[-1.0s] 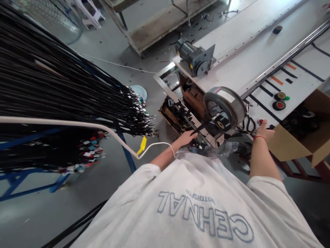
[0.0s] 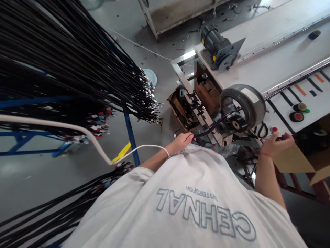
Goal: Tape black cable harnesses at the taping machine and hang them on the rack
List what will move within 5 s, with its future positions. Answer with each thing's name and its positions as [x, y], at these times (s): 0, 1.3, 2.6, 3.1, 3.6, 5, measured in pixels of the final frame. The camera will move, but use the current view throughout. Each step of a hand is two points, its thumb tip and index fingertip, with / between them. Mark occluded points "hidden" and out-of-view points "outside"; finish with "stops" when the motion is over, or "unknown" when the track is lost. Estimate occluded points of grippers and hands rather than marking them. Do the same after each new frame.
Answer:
black cable harness: [207, 132] [208, 134] [210, 130] [224, 120] [212, 124] [210, 125]
left hand: [194, 136]/[195, 141] [195, 139]/[195, 144] [206, 129]/[205, 137] [221, 123]/[215, 131] [208, 133]/[201, 136] [208, 131]/[202, 134]

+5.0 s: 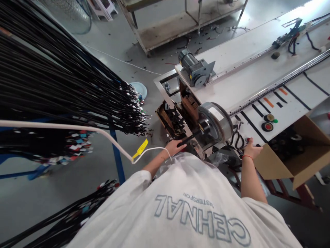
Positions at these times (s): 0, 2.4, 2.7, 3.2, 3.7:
black cable harness: [190, 138] [199, 131] [206, 131] [197, 118] [194, 117]
black scissors: [237, 136] hidden [236, 130] [203, 146] [239, 146]
left hand: [187, 145]/[183, 147] [203, 126]/[203, 132] [206, 131]/[202, 132] [197, 119]/[194, 120] [193, 121]/[192, 120]
right hand: [250, 138]/[257, 144] [214, 96]/[211, 103] [232, 133]/[233, 133] [209, 140]/[196, 150] [235, 141]/[232, 149]

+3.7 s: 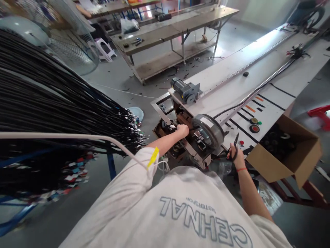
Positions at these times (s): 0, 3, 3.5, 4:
black cable harness: [190, 129] [146, 179] outside outside
left hand: [189, 133]/[188, 132] [129, 190]/[143, 196] unknown

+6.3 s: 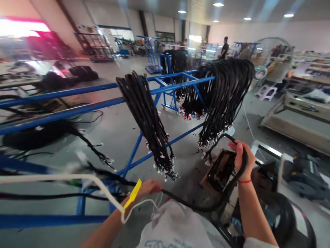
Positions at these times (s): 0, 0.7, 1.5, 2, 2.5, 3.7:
black cable harness: [206, 208] [242, 166] [274, 208] [246, 206] [239, 202] [240, 206]
left hand: [172, 175]/[167, 183] [245, 161]/[234, 166] [259, 191]/[247, 192] [239, 183]/[228, 181] [241, 185]/[234, 186] [245, 198]/[246, 202]
right hand: [237, 146]/[232, 144] [261, 172]/[251, 167] [288, 178]/[286, 180] [300, 210]/[292, 215] [279, 220]/[272, 218] [258, 202]/[252, 204]

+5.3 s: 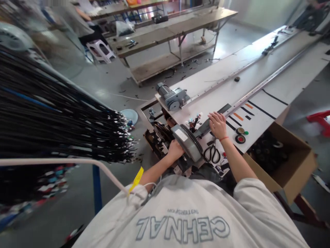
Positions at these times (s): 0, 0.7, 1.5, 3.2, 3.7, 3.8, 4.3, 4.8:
black cable harness: [186, 136] [166, 157] [175, 151] [170, 153] [169, 158] [169, 157] [174, 154] [172, 160]
left hand: [185, 147]/[186, 143] [164, 162]/[162, 164] [172, 155]/[170, 157] [166, 157]/[166, 161] [165, 165]/[166, 167] [161, 164]/[162, 168] [169, 158]/[171, 162] [164, 170]/[162, 171]
right hand: [213, 121]/[209, 119] [244, 138]/[247, 135] [224, 153]/[239, 159] stops

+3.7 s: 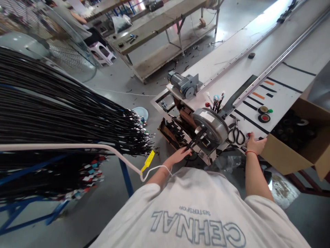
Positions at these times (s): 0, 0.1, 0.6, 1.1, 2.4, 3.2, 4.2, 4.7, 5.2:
black cable harness: [194, 143] [193, 142] [198, 139] [194, 146] [192, 143] [197, 131] [194, 143] [197, 138] [191, 145]
left hand: [192, 149]/[192, 152] [187, 149]/[188, 153] [194, 143]/[195, 147] [188, 156]/[187, 157] [187, 148]/[187, 152] [196, 128]/[184, 117] [189, 150]/[186, 144] [195, 143]/[194, 139] [183, 160]/[180, 162]

